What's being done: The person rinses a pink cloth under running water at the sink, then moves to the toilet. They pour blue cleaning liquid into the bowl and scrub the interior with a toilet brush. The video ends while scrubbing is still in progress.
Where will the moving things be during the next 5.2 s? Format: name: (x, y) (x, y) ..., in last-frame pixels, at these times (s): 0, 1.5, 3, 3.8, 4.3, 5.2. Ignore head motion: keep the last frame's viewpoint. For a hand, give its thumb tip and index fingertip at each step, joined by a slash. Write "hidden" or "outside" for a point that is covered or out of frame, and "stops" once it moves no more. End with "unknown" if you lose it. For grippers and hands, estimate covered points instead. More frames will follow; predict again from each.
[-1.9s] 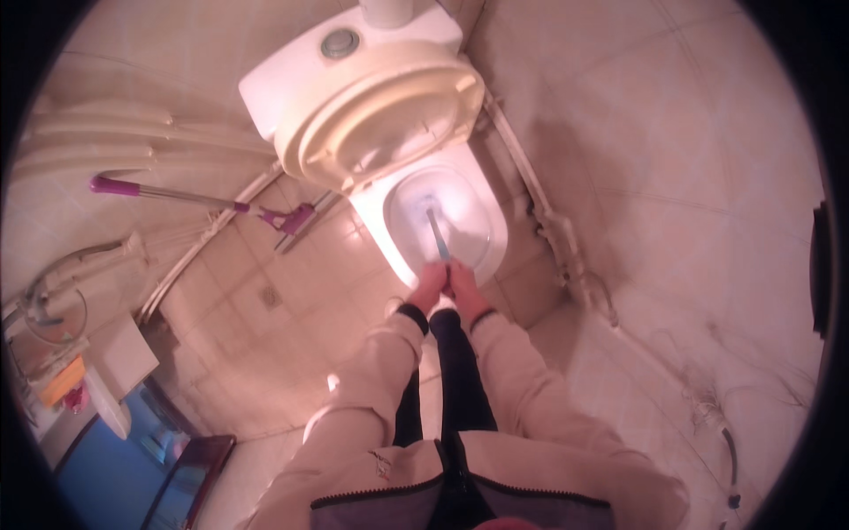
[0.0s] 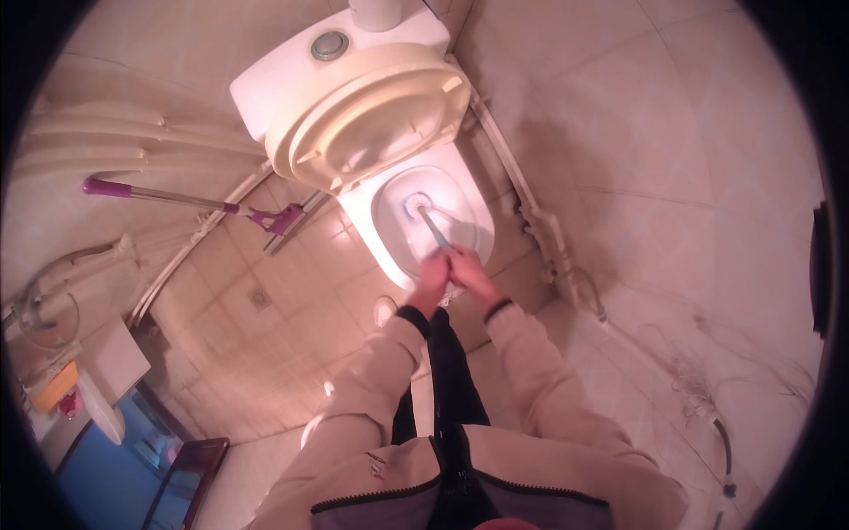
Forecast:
toilet brush with blue handle: (436, 232) (442, 267) (407, 252) (418, 234) (426, 229) (432, 232)
left hand: (446, 250)/(454, 248) (460, 301)/(468, 302) (430, 284)/(439, 287) (430, 270)/(439, 275) (436, 251)/(447, 253) (444, 253)/(452, 254)
right hand: (447, 250)/(441, 254) (465, 300)/(463, 286) (436, 298)/(433, 285) (439, 278)/(433, 268) (439, 247)/(435, 249) (447, 250)/(444, 252)

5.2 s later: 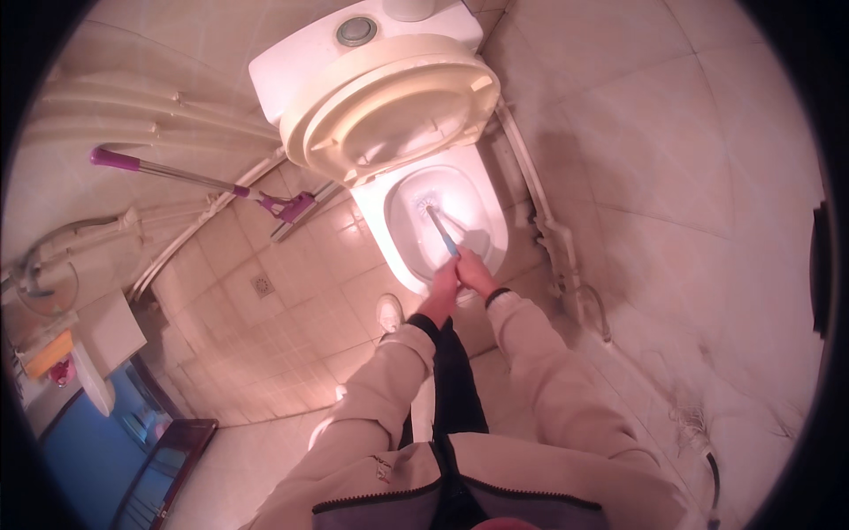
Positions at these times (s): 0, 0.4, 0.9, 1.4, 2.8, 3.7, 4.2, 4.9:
toilet brush with blue handle: (444, 235) (473, 300) (451, 251) (448, 247) (476, 251) (424, 238) (443, 237) (446, 304)
left hand: (455, 258)/(463, 259) (502, 328)/(507, 342) (466, 277)/(475, 283) (462, 277)/(474, 282) (486, 284)/(481, 285) (444, 275)/(449, 280) (455, 273)/(466, 270) (461, 333)/(459, 340)
right hand: (458, 255)/(455, 257) (505, 333)/(502, 324) (467, 276)/(464, 274) (464, 276)/(464, 271) (487, 299)/(480, 289) (445, 289)/(440, 278) (459, 259)/(456, 261) (469, 343)/(455, 347)

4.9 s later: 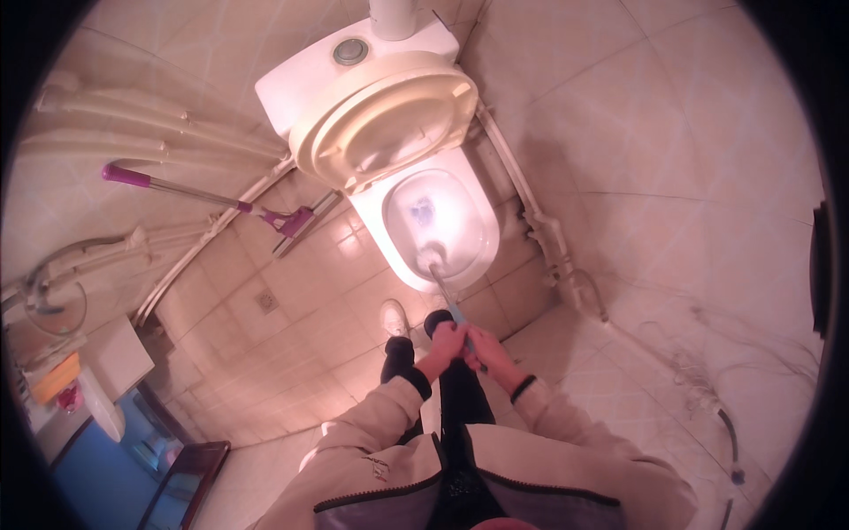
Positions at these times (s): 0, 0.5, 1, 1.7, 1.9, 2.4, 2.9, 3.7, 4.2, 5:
toilet brush with blue handle: (447, 297) (435, 236) (435, 267) (458, 288) (469, 276) (492, 283) (455, 287) (466, 224) (444, 218) (463, 223)
left hand: (464, 323)/(463, 330) (448, 262)/(456, 271) (459, 282)/(468, 288) (486, 302)/(496, 306) (496, 290)/(505, 291) (526, 313)/(527, 317) (481, 300)/(488, 305) (479, 251)/(476, 260) (459, 240)/(463, 249) (475, 249)/(470, 253)
right hand: (473, 331)/(460, 336) (454, 269)/(447, 265) (469, 295)/(461, 290) (490, 310)/(485, 309) (501, 295)/(497, 295) (517, 310)/(517, 305) (489, 312)/(481, 310) (486, 256)/(477, 250) (473, 255)/(463, 246) (480, 263)/(471, 253)

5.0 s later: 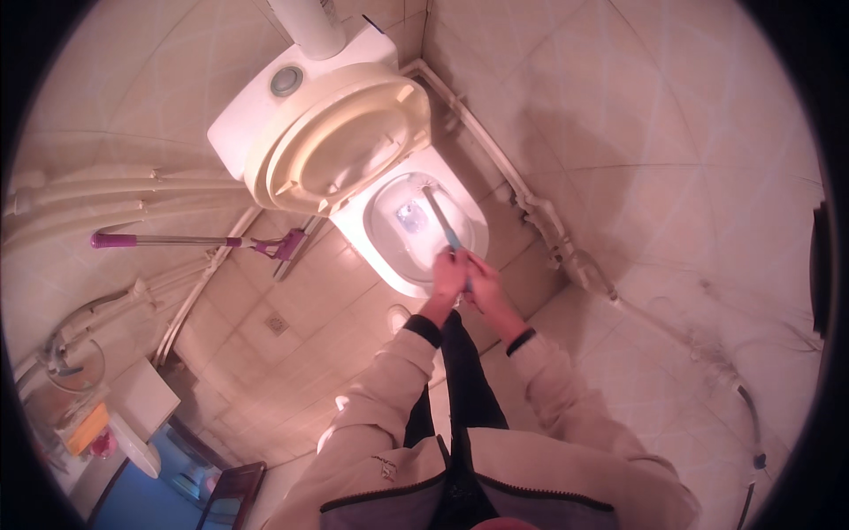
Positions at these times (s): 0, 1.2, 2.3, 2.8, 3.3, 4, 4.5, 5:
toilet brush with blue handle: (444, 225) (462, 285) (429, 236) (412, 238) (406, 251) (412, 275) (425, 294) (439, 309)
left hand: (461, 250)/(457, 254) (469, 315)/(462, 318) (444, 258)/(444, 259) (417, 257)/(425, 262) (411, 270)/(421, 272) (431, 298)/(440, 306) (449, 316)/(456, 320) (460, 337)/(466, 339)
right hand: (467, 264)/(457, 255) (471, 329)/(459, 329) (450, 263)/(438, 259) (426, 260)/(417, 265) (417, 273)/(413, 277) (435, 306)/(432, 306) (451, 323)/(449, 316) (459, 345)/(459, 336)

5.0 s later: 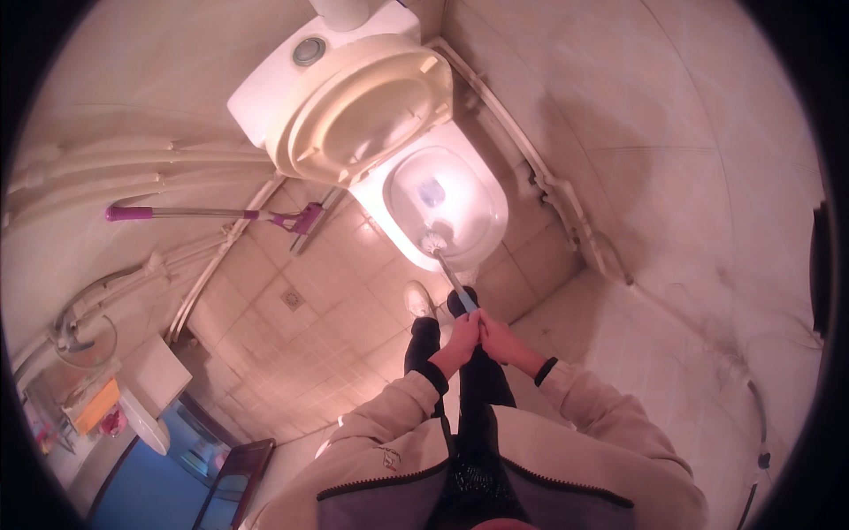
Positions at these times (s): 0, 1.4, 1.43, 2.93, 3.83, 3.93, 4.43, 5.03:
toilet brush with blue handle: (456, 284) (476, 282) (474, 285) (469, 254) (441, 218) (444, 224) (446, 220) (455, 217)
left hand: (477, 312)/(482, 315) (486, 310)/(471, 317) (484, 311)/(470, 319) (477, 284)/(469, 291) (449, 245)/(454, 252) (458, 249)/(460, 256) (462, 242)/(462, 246) (471, 246)/(467, 243)
right hand: (476, 320)/(475, 311) (483, 317)/(473, 331) (483, 319)/(473, 332) (478, 291)/(464, 300) (452, 245)/(447, 250) (458, 250)/(452, 254) (463, 246)/(455, 246) (474, 244)/(463, 243)

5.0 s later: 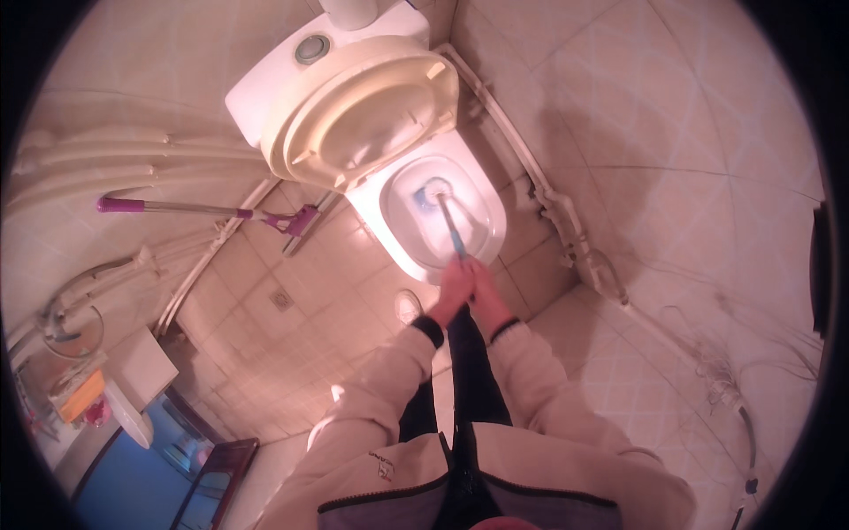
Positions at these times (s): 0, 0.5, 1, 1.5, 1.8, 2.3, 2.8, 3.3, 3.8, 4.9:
toilet brush with blue handle: (452, 229) (450, 226) (447, 220) (417, 230) (428, 224) (417, 232) (420, 246) (434, 268) (436, 259) (438, 262)
left hand: (467, 259)/(463, 256) (459, 255)/(455, 247) (452, 252)/(449, 242) (433, 256)/(443, 265) (436, 244)/(445, 254) (431, 253)/(439, 261) (440, 270)/(448, 275) (456, 288)/(463, 294) (459, 278)/(465, 284) (461, 282)/(468, 288)
right hand: (469, 258)/(459, 255) (465, 253)/(456, 251) (460, 245)/(449, 245) (440, 264)/(432, 272) (439, 247)/(431, 254) (435, 262)/(430, 268) (446, 283)/(442, 284) (460, 299)/(458, 297) (461, 288)/(461, 283) (465, 292)/(464, 289)

